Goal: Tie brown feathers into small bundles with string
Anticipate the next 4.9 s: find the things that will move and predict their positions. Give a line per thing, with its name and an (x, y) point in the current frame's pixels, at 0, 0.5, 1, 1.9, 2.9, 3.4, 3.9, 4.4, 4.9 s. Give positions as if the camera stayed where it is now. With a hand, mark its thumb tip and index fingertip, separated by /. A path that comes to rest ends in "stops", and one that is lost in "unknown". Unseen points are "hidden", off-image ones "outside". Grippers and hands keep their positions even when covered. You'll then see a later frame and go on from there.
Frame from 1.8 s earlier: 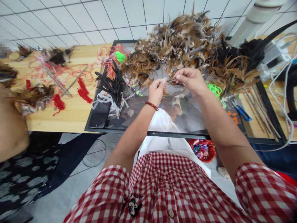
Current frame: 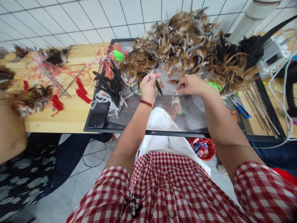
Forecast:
small bundle of brown feathers: (155, 81) (165, 83) (165, 85) (158, 82) (168, 90) (157, 86) (161, 84) (166, 83) (164, 83)
left hand: (155, 69)/(157, 76) (167, 74)/(166, 81) (168, 74)/(167, 81) (162, 73)/(162, 74) (175, 77)/(170, 87) (158, 72)/(160, 79) unknown
right hand: (176, 94)/(178, 91) (165, 77)/(169, 79) (164, 78)/(171, 77) (186, 60)/(187, 66) (167, 74)/(168, 80) (179, 77)/(181, 78) (173, 82)/(170, 82) (171, 73)/(173, 75) (170, 78)/(175, 78)

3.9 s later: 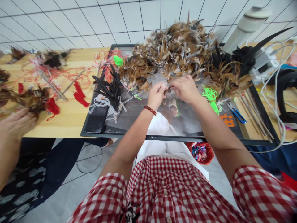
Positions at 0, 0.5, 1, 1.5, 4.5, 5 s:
right hand: (172, 87)/(169, 87) (170, 79)/(172, 81) (169, 83)/(174, 84) (174, 73)/(177, 80) unknown

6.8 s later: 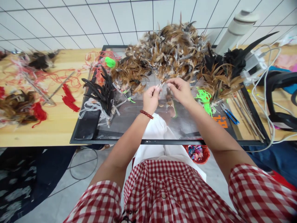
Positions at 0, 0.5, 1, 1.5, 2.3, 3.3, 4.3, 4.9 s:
small bundle of brown feathers: (160, 90) (158, 92) (163, 95) (165, 99) (155, 95) (163, 96) (160, 93) (163, 94)
left hand: (160, 85)/(161, 91) (161, 85)/(162, 92) (167, 86)/(164, 95) (171, 89)/(168, 96) (158, 80)/(158, 90) (168, 87)/(164, 95) (162, 83)/(161, 92) (165, 87)/(164, 94)
right hand: (166, 84)/(166, 86) (171, 83)/(171, 87) (164, 86)/(165, 88) (164, 89)/(165, 92) (171, 90)/(167, 90) (163, 90)/(164, 86) (167, 93)/(163, 94) (163, 89)/(163, 83)

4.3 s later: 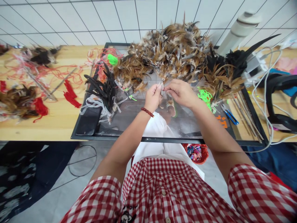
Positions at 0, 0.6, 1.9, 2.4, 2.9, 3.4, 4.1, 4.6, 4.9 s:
small bundle of brown feathers: (161, 92) (165, 93) (160, 95) (162, 93) (162, 95) (165, 101) (169, 89) (158, 87) (161, 85)
left hand: (164, 82)/(162, 90) (167, 86)/(166, 93) (164, 82)/(162, 90) (165, 83)/(163, 91) (167, 83)/(164, 92) (172, 89)/(170, 95) (171, 85)/(170, 91) (161, 77)/(160, 85) (164, 77)/(162, 86)
right hand: (168, 91)/(164, 92) (165, 87)/(165, 81) (168, 96)/(168, 97) (160, 86)/(165, 89) (165, 86)/(163, 84) (166, 88)/(167, 91) (171, 82)/(169, 84) (186, 93)/(182, 92) (198, 98)/(195, 98)

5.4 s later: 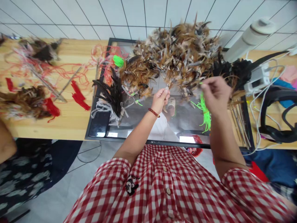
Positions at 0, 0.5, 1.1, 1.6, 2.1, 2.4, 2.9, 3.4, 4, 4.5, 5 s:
small bundle of brown feathers: (167, 92) (169, 94) (168, 96) (171, 95) (173, 98) (171, 96) (169, 95) (175, 99) (172, 98) (176, 101) (177, 103)
piece of neon green string: (201, 93) (177, 95) (177, 98) (182, 93) (176, 98) (177, 98) (184, 98) (179, 98) (179, 95) (182, 94) (182, 97)
left hand: (170, 87)/(168, 95) (172, 90)/(171, 95) (172, 89)/(170, 94) (174, 92)/(174, 96) (178, 95)/(176, 99) (174, 91)/(173, 96) (172, 90)/(172, 95) (179, 97)/(178, 102) (174, 92)/(174, 98) (180, 96)/(178, 102) (184, 100)/(180, 105)
right hand: (204, 84)/(204, 86) (171, 92)/(173, 94) (178, 95)/(179, 92) (181, 94)/(181, 92) (177, 98)/(175, 93) (175, 100)/(175, 93) (187, 93)/(184, 91) (181, 97)/(175, 94) (183, 95)/(181, 96) (180, 97)/(177, 98) (179, 97)/(179, 101)

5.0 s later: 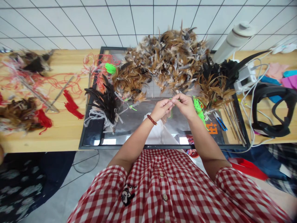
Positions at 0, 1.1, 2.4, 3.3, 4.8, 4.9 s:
piece of neon green string: (174, 99) (169, 106) (168, 98) (172, 104) (169, 101) (169, 101)
left hand: (175, 102)/(173, 107) (165, 101)/(167, 105) unknown
right hand: (170, 100)/(171, 103) (168, 106)/(169, 110) (168, 100)/(168, 102) (168, 103)/(170, 105) (169, 101)/(169, 103) (170, 100)/(169, 102)

